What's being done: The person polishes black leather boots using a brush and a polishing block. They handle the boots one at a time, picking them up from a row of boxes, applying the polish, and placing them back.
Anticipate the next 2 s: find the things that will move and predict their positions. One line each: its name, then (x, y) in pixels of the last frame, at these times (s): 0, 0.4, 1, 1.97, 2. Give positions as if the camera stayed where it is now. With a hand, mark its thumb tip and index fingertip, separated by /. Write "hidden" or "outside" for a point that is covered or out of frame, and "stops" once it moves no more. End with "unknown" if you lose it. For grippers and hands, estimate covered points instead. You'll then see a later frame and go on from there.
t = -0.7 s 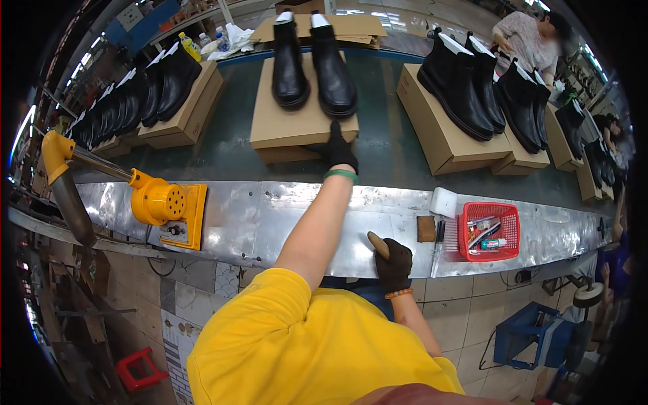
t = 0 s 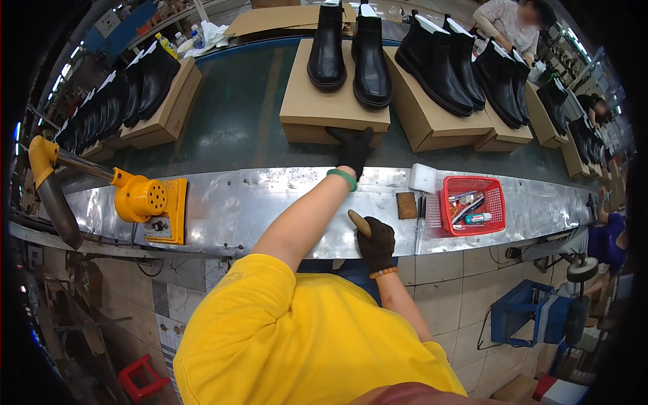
cardboard shoe box with black boots on top: (164, 105) (164, 105) (154, 108) (177, 103) (180, 104)
left hand: (370, 129)/(324, 130) (307, 151)/(291, 134) (166, 124)/(165, 133) (213, 101)/(212, 109) (215, 99)/(220, 109)

